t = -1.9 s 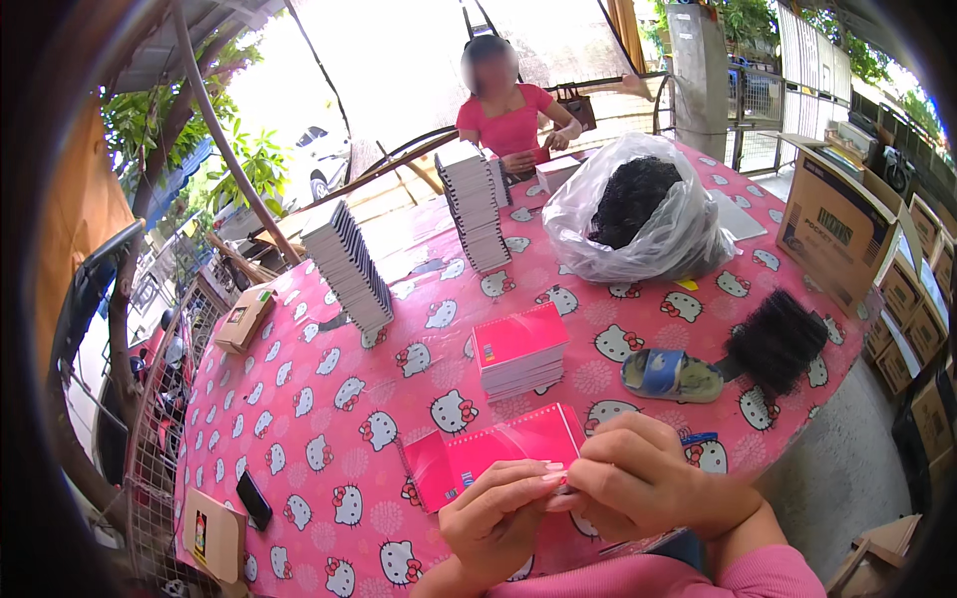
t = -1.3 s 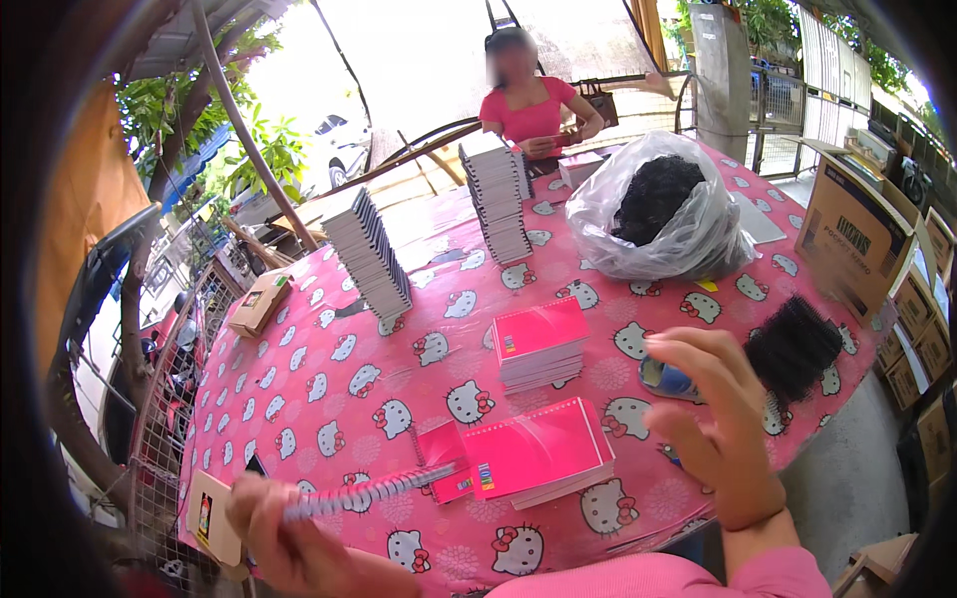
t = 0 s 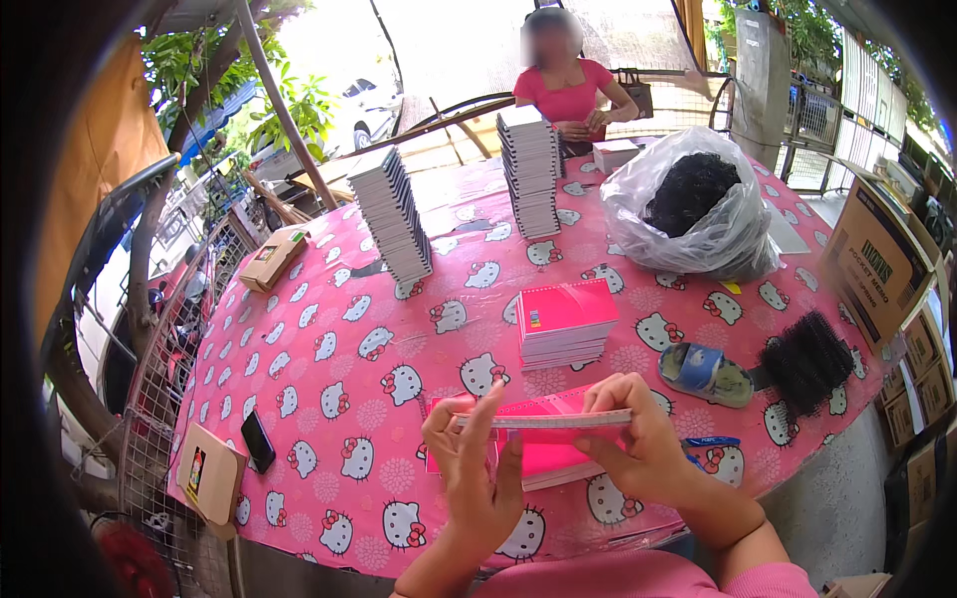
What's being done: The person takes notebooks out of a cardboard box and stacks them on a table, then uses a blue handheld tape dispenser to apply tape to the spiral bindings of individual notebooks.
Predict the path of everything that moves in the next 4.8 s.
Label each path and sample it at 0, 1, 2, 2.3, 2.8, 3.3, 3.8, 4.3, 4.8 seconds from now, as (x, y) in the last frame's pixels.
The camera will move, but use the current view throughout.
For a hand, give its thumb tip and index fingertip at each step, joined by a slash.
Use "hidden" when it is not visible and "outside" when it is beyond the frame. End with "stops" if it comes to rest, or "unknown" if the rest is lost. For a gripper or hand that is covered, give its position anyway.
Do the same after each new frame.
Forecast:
pink notebook: (541, 426) (548, 415) (547, 422) (545, 424) (551, 429) (564, 437) (572, 434) (582, 442) (591, 451)
blue slide sandal: (704, 375) (704, 375) (704, 375) (704, 375) (704, 375) (704, 365) (670, 365) (648, 323) (654, 351)
black spiral coil: hidden (799, 344) (651, 412) (645, 416) (634, 425) (695, 432) (665, 433) (642, 420) (607, 423)
left hand: (520, 440)/(482, 386) (576, 418)/(571, 399) (579, 428)/(571, 413) (576, 430)/(569, 411) (576, 434)/(574, 418) (597, 440)/(586, 406) (607, 423)/(590, 383) (568, 415)/(541, 384) (514, 412)/(514, 385)
right hand: (577, 440)/(592, 413) (792, 352)/(790, 341) (648, 417)/(628, 408) (632, 424)/(636, 403) (606, 435)/(615, 412) (704, 399)/(729, 358) (678, 368)/(672, 327) (653, 345)/(642, 304) (642, 383)/(622, 332)

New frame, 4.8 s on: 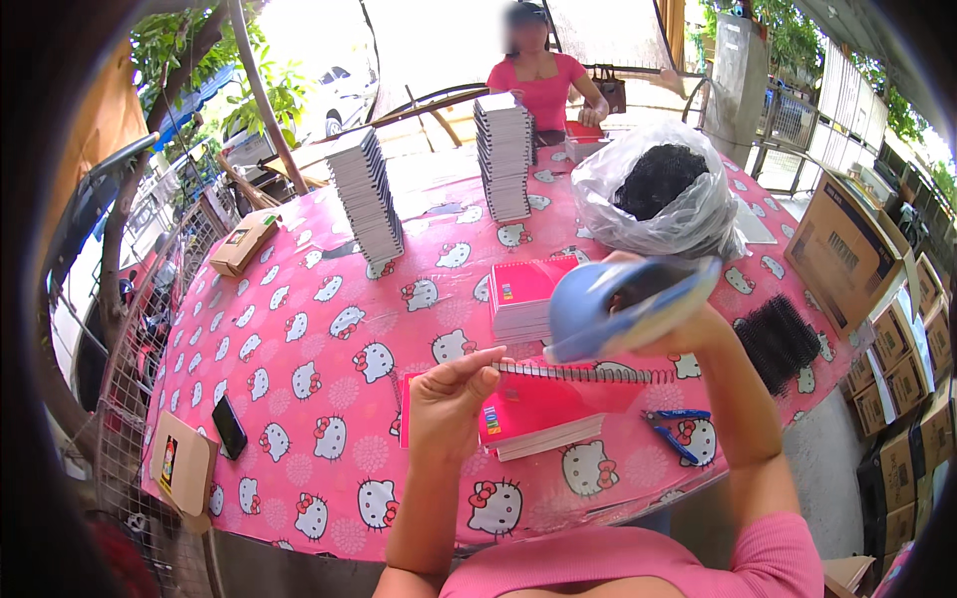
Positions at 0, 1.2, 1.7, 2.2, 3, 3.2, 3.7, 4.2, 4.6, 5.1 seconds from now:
pink notebook: (576, 386) (539, 381) (433, 415) (451, 408) stops
pink notebook: (535, 408) (535, 408) (535, 408) (535, 408) (537, 384) (549, 371) (547, 367) (547, 372) (542, 372) (539, 377)
blue slide sandal: (628, 306) (665, 351) stops
blue-handled cutting pliers: (671, 428) (594, 461) (658, 423) (673, 422) stops
black spiral coil: (586, 374) (571, 391) (400, 401) (406, 384) hidden hidden hidden hidden hidden hidden
black spiral coil: hidden hidden hidden hidden hidden (745, 324) (715, 335) (655, 356) (636, 373) (641, 374)
left hand: (494, 370)/(493, 345) (551, 444)/(548, 436) (401, 425)/(395, 436) (531, 350)/(520, 332) (545, 358)/(534, 352) (547, 349)/(543, 337) (558, 383)/(555, 360) (568, 387)/(557, 366) (566, 385)/(552, 371) (560, 393)/(552, 375)
right hand: (617, 340)/(597, 288) (605, 482)/(597, 452) (658, 433)/(680, 401) (749, 343)/(755, 335) (752, 333)/(756, 322) (736, 327)/(738, 312) (600, 452)/(601, 343) (637, 362)/(634, 343) (627, 380)/(621, 362) (591, 387)/(608, 370)

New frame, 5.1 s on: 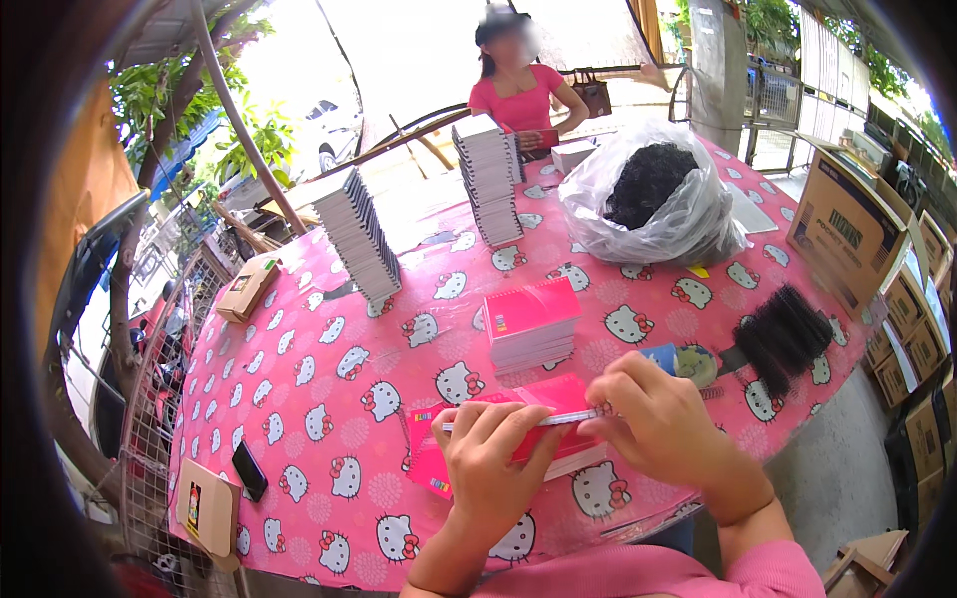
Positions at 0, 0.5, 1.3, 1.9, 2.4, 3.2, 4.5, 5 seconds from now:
pink notebook: (523, 425) (527, 423) (537, 428) (534, 422) (544, 430) (541, 402) (429, 447) (445, 448)
blue slide sandal: (670, 365) (670, 365) (661, 330) (674, 341) (562, 359) (661, 364) stops
blue-handled cutting pliers: (680, 442) (680, 442) (680, 442) (680, 442) (680, 442) (680, 442) (664, 453) (664, 451)
black spiral coil: (636, 407) (649, 409) (650, 418) (613, 408) (584, 423) (545, 394) (401, 433) (428, 442)
left hand: (556, 430)/(545, 413) (557, 428)/(547, 411) (573, 430)/(551, 413) (538, 419)/(520, 387) (490, 410)/(482, 385) (521, 428)/(494, 416) (385, 459)/(384, 469) (436, 428)/(434, 407)
right hand: (585, 424)/(601, 405) (580, 419)/(595, 413) (679, 361)/(682, 327) (639, 369)/(635, 343) (602, 361)/(583, 326) (675, 403)/(687, 380) (655, 469)/(669, 433) (711, 392)/(732, 364)

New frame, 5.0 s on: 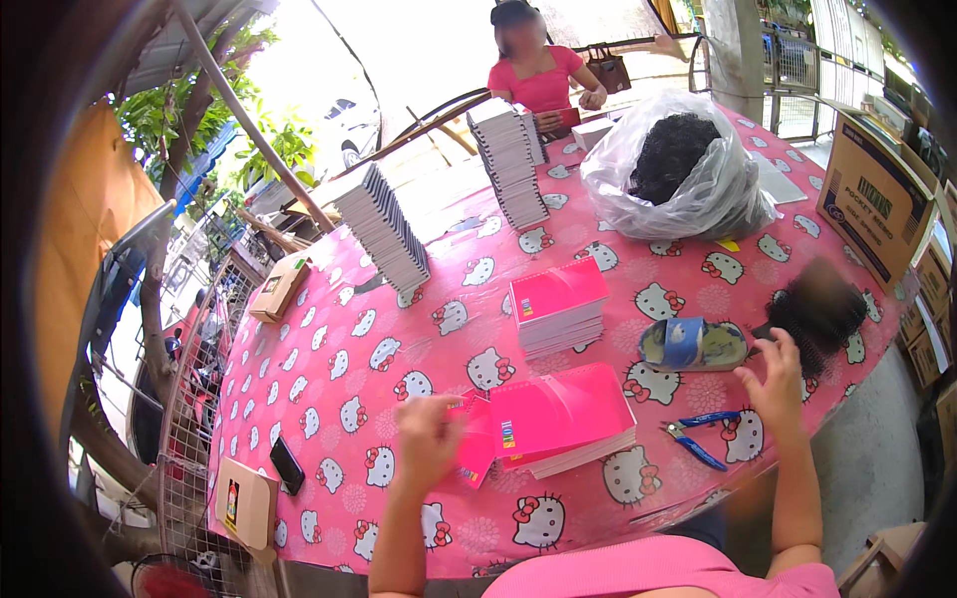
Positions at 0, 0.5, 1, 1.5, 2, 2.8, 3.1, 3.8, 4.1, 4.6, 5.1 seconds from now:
pink notebook: (470, 440) (454, 449) (459, 446) (462, 439) (465, 431) (457, 428) (444, 446) stops
pink notebook: (559, 411) (559, 411) (559, 411) (559, 411) (559, 411) (559, 411) (559, 411) (539, 401) (540, 400) (538, 407) (538, 413)
black spiral coil: (455, 434) (484, 441) (486, 437) (489, 434) (485, 420) (479, 417) (485, 442) hidden hidden hidden hidden
black spiral coil: hidden hidden hidden hidden hidden hidden (763, 342) (663, 387) (647, 375) (625, 390) (606, 406)
left hand: (460, 420)/(457, 399) (458, 424)/(447, 394) (510, 419)/(489, 378) (501, 442)/(426, 410) (500, 427)/(437, 399) (496, 427)/(438, 403) (500, 359)/(474, 322) (567, 397)/(560, 378) (576, 400)/(567, 388) (572, 412)/(570, 392) (565, 418)/(555, 396)
right hand: (741, 373)/(761, 342) (766, 360)/(776, 346) (772, 346)/(784, 323) (773, 343)/(788, 320) (772, 346)/(788, 321) (777, 349)/(781, 336) (755, 332)/(756, 313) (650, 398)/(638, 368) (641, 380)/(630, 360) (616, 400)/(619, 382) (596, 415)/(605, 396)

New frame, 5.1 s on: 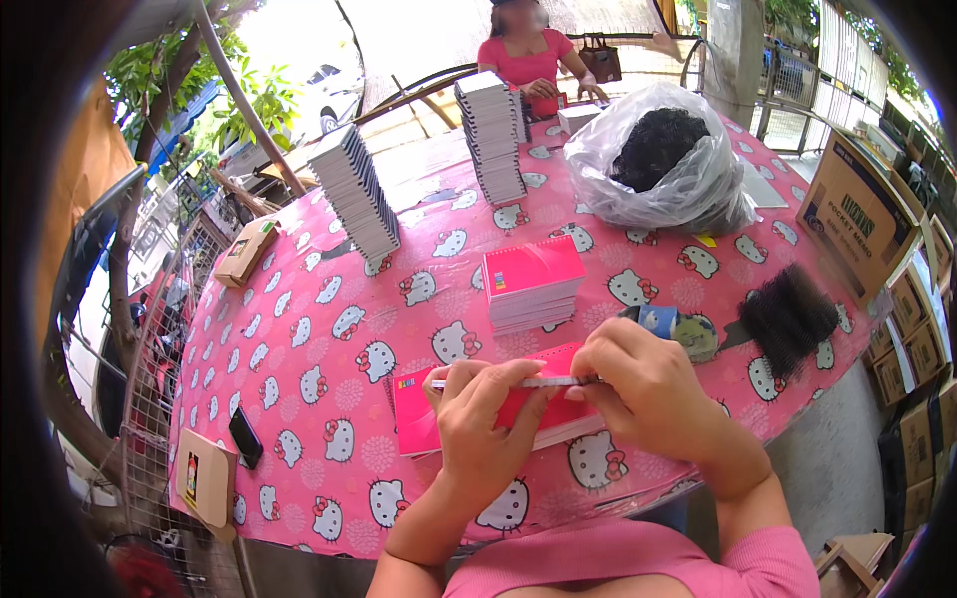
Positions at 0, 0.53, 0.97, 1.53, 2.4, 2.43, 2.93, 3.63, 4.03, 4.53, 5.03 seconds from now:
pink notebook: (513, 386) (516, 392) (540, 390) (541, 388) (545, 396) (528, 389) (505, 381) (409, 401) (409, 434) stops
pink notebook: (556, 404) (556, 404) (556, 404) (556, 404) (556, 404) (556, 404) (556, 404) (556, 404) (556, 404) (533, 392) (518, 374)
blue slide sandal: (670, 330) (670, 330) (758, 273) (585, 310) (638, 327) (641, 332) stops
blue-handled cutting pliers: (662, 424) (662, 424) (662, 424) (662, 424) (662, 424) (662, 424) (640, 441) (645, 438) (652, 436) stops
black spiral coil: (586, 381) (646, 378) (669, 384) (588, 370) (566, 375) (552, 369) (545, 384) (435, 417) (448, 413) hidden hidden
black spiral coil: hidden hidden hidden hidden hidden hidden hidden hidden hidden (761, 303) (648, 340)
left hand: (541, 392)/(533, 368) (536, 396)/(525, 376) (560, 394)/(545, 373) (532, 376)/(506, 349) (499, 390)/(482, 367) (497, 397)/(476, 375) (534, 431)/(531, 418) (362, 424)/(360, 439) (402, 389)/(383, 379) (541, 353)/(533, 340) (536, 375)/(535, 361)
right hand: (575, 390)/(586, 370) (686, 309)/(695, 281) (683, 307)/(686, 265) (631, 331)/(600, 293) (671, 352)/(673, 324) (672, 358)/(675, 327) (631, 452)/(639, 403) (638, 468)/(647, 425) (751, 320)/(774, 301) (759, 306)/(766, 299) (652, 343)/(646, 319)

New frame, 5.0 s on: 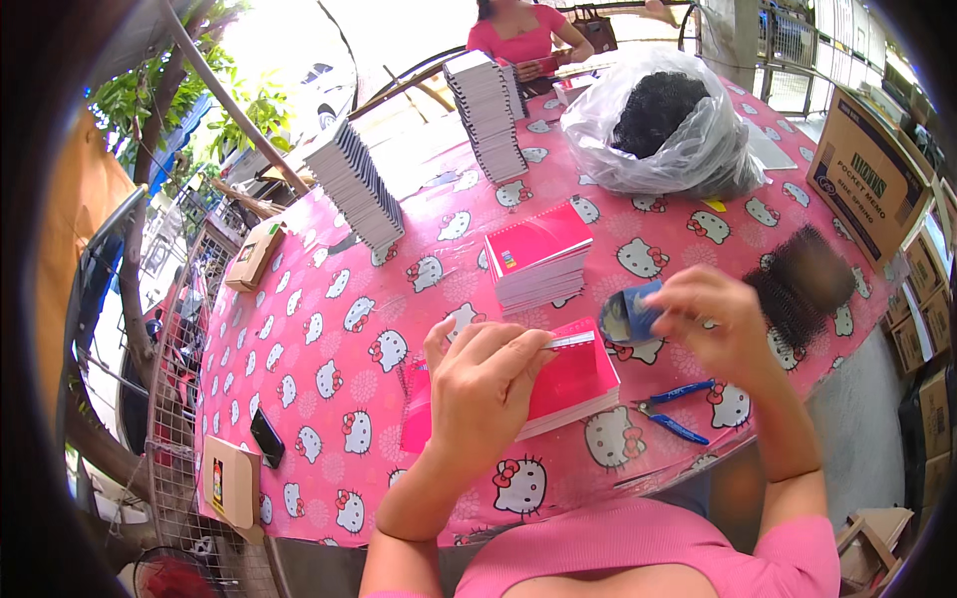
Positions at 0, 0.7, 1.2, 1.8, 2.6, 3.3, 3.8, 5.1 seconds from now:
pink notebook: (523, 354) (530, 361) (534, 360) (537, 368) (546, 356) (550, 370) (557, 367) (444, 357)
blue slide sandal: (640, 314) (640, 314) (640, 314) (640, 314) (748, 268) (559, 297) (669, 262) (678, 301)
black spiral coil: (665, 311) (636, 325) (609, 343) (585, 358) (695, 346) (588, 355) (554, 353) (437, 351)
left hand: (548, 353)/(547, 339) (566, 360)/(549, 355) (564, 363)/(550, 351) (562, 375)/(554, 359) (571, 359)/(555, 340) (478, 353)/(469, 326) (484, 359)/(474, 341) (406, 392)/(388, 391)
right hand: (670, 314)/(663, 289) (620, 341)/(615, 326) (598, 360)/(604, 334) (588, 369)/(604, 356) (686, 290)/(674, 248) (592, 300)/(564, 252) (698, 294)/(699, 257) (667, 439)/(674, 398)

